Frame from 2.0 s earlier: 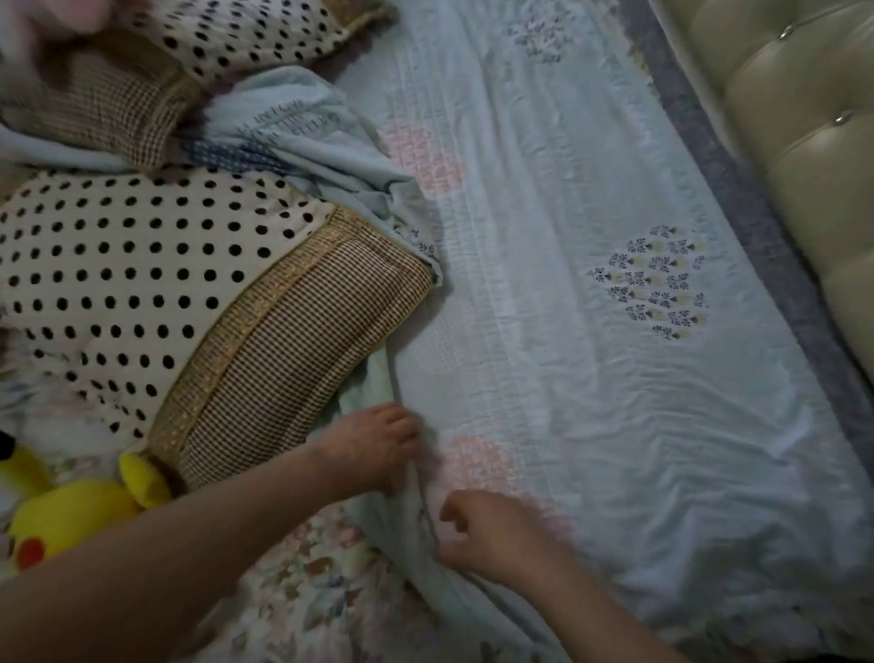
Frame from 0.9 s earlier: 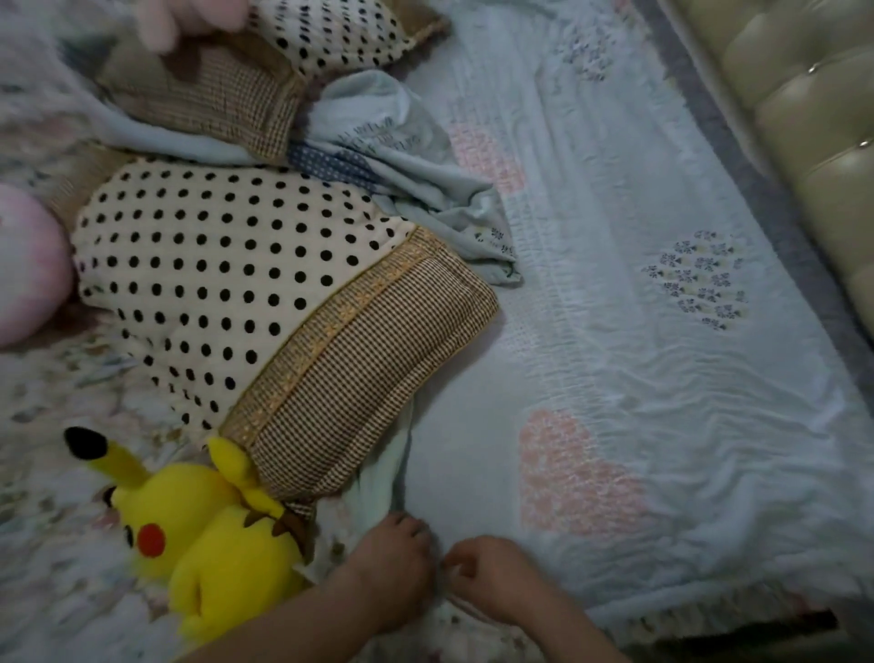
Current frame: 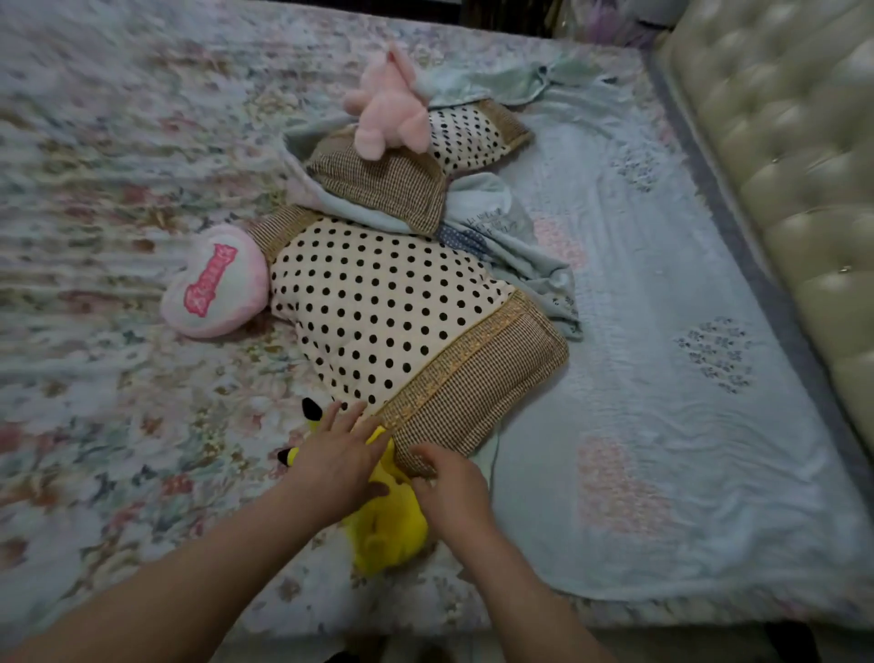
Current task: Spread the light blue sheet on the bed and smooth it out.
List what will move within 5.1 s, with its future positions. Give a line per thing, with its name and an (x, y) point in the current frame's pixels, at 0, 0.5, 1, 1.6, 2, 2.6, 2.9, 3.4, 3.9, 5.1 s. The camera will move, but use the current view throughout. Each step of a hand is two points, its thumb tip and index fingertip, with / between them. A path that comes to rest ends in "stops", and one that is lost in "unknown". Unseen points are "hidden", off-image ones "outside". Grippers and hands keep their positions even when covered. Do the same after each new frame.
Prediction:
left hand: (396, 482)/(393, 418) (80, 604)/(56, 471) outside outside unknown
right hand: (418, 478)/(405, 449) (68, 615)/(122, 485) outside outside outside outside outside outside outside outside

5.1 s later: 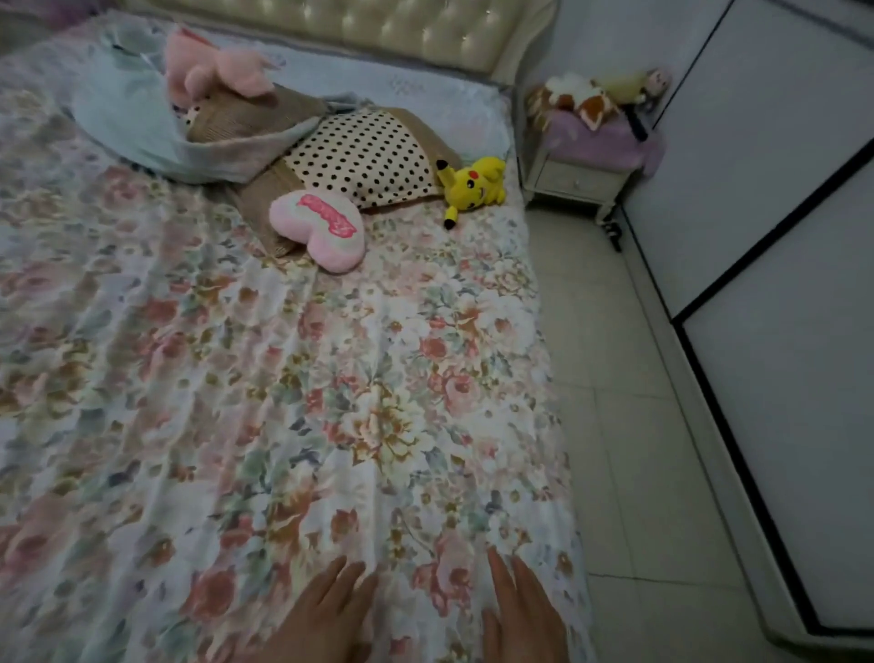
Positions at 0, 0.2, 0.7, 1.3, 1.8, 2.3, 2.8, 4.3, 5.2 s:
floral bed sheet: (273, 369) (273, 369) (407, 377) (426, 396) (447, 407) (431, 423) (406, 397) (316, 534) (98, 472)
left hand: (362, 644)/(346, 608) (441, 597)/(450, 570) (574, 512)/(560, 487) (555, 554)/(565, 529) (581, 517)/(574, 517) (581, 537)/(583, 545) (401, 445)/(380, 415) outside outside/(49, 630)
right hand: (481, 586)/(483, 532) (516, 547)/(509, 522) (569, 512)/(577, 510) (580, 506)/(587, 506) (586, 505)/(596, 520) (601, 523)/(601, 523) (416, 443)/(418, 410) outside outside

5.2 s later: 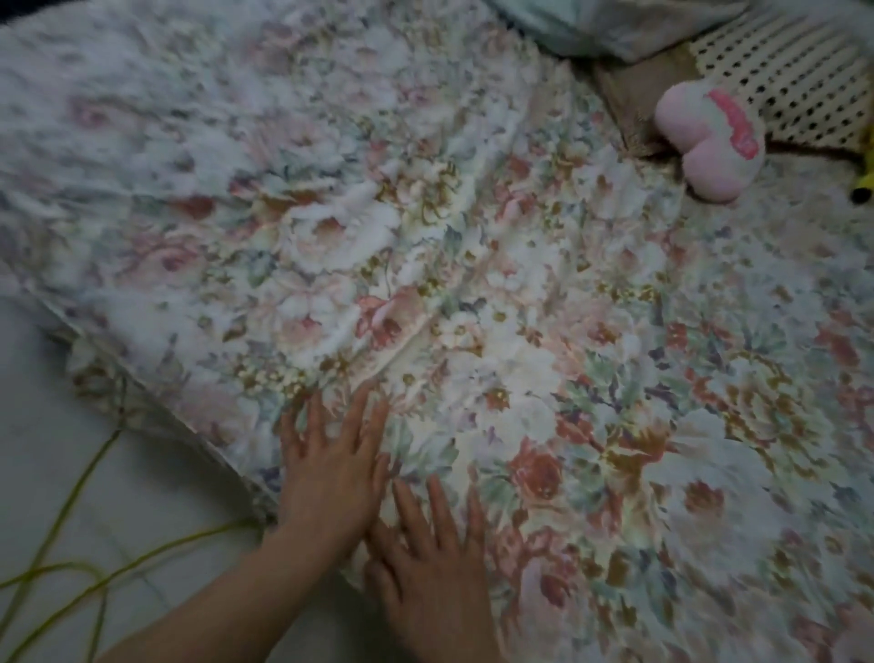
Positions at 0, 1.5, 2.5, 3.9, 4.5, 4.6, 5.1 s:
floral bed sheet: (464, 287) (464, 287) (171, 177) (200, 192) (298, 104) stops
left hand: (382, 456)/(371, 412) (93, 275)/(120, 254) (74, 345)/(91, 350) outside outside outside outside
right hand: (375, 570)/(373, 519) (112, 282)/(117, 255) (40, 344)/(60, 355) outside outside outside (8, 93)/outside

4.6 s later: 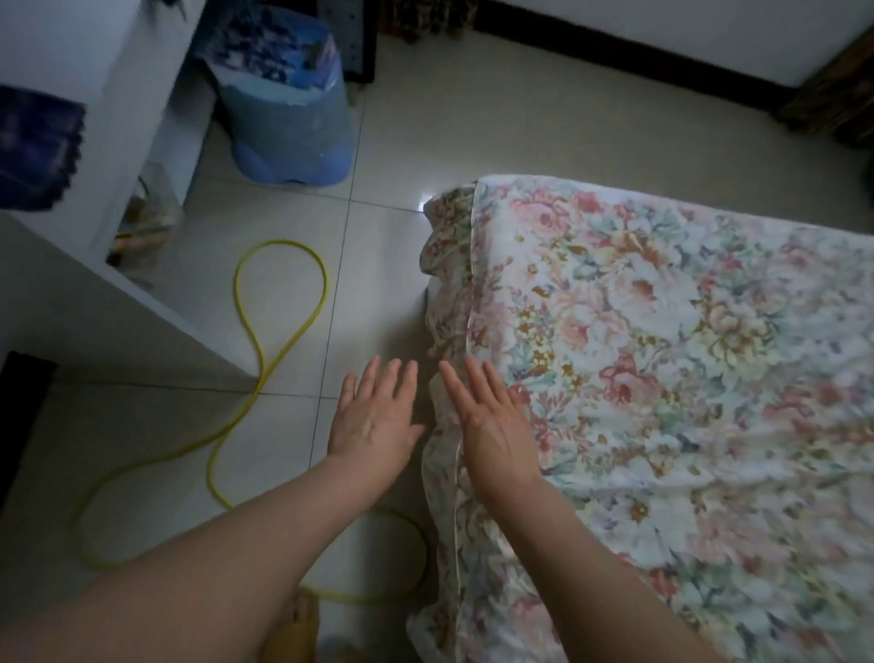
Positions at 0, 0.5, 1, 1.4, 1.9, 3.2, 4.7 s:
floral bed sheet: (669, 396) (669, 396) (669, 396) (669, 396) (837, 371) (688, 215) (711, 606)
left hand: (424, 415)/(409, 349) (593, 343)/(636, 302) (744, 520)/(775, 514) (746, 649)/(765, 641) (665, 384)/(682, 372) (547, 200)/(548, 200) (624, 41)/(662, 20)
right hand: (471, 414)/(445, 350) (616, 393)/(630, 327) (757, 546)/(801, 536) outside (687, 384)/(696, 383) (561, 183)/(567, 179) (707, 38)/(701, 62)

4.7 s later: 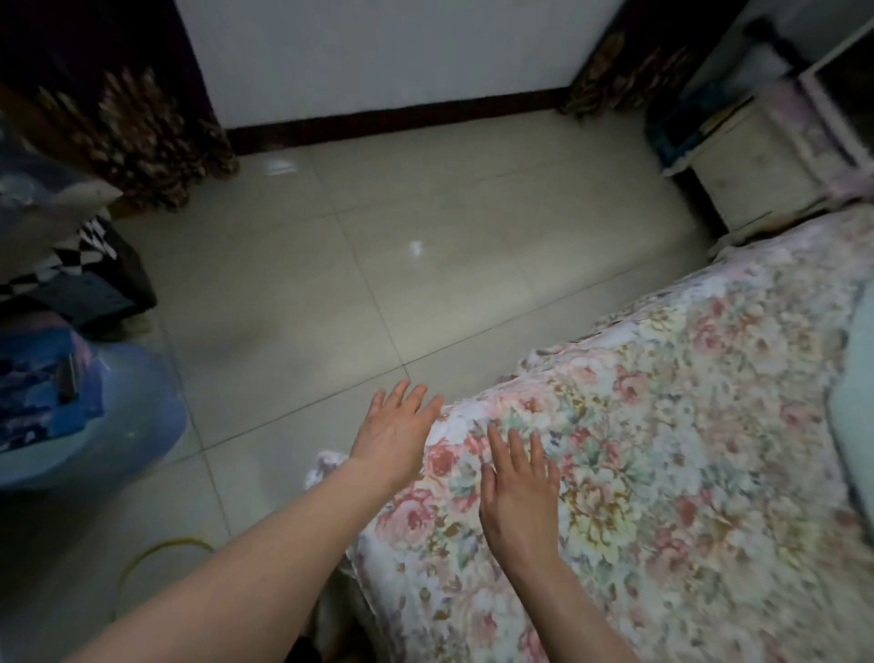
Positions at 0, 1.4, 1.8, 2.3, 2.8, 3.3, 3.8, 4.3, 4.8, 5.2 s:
floral bed sheet: (669, 478) (669, 478) (669, 478) (669, 478) (637, 528) (697, 544) (697, 544) (697, 544) (696, 502) (702, 509)
left hand: (417, 426)/(443, 379) (760, 505)/(859, 538) (719, 445)/(802, 484) (605, 390)/(636, 421) (603, 472)/(625, 501) (497, 383)/(496, 408) (616, 368)/(640, 394) (662, 312)/(705, 336) (649, 335)/(660, 345) (661, 331)/(665, 326)
right hand: (495, 462)/(496, 424) (798, 595)/(872, 625) (717, 502)/(770, 530) (566, 442)/(582, 455) (591, 477)/(608, 495) (483, 399)/(507, 403) (612, 387)/(636, 395) (667, 337)/(695, 350) (633, 337)/(648, 346) (659, 340)/(655, 340)

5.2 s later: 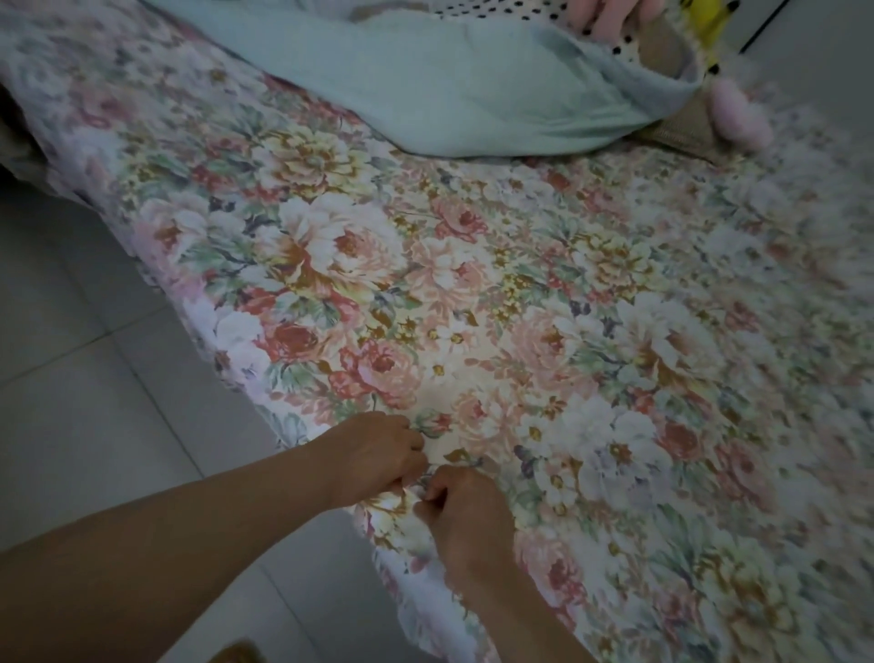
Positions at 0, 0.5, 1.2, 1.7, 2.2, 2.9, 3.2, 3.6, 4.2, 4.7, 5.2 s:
floral bed sheet: (546, 314) (548, 313) (537, 332) (524, 333) (480, 315) (464, 293) (444, 290) (422, 271) (487, 290) (551, 358) (606, 410)
left hand: (389, 476)/(389, 483) (372, 474)/(380, 479) (352, 514)/(360, 527) (345, 492)/(356, 489) (164, 333)/(202, 289) (190, 307)/(191, 306) (175, 313)/(184, 314) (161, 283)/(160, 288) (306, 404)/(330, 385) (401, 561)/(410, 559) outside
right hand: (424, 493)/(425, 500) (431, 492)/(431, 490) (396, 561)/(392, 563) (358, 487)/(359, 486) (207, 346)/(244, 301) (209, 321)/(202, 320) (204, 324)/(200, 328) (183, 293)/(192, 294) (334, 425)/(325, 403) (473, 619)/(484, 607) outside

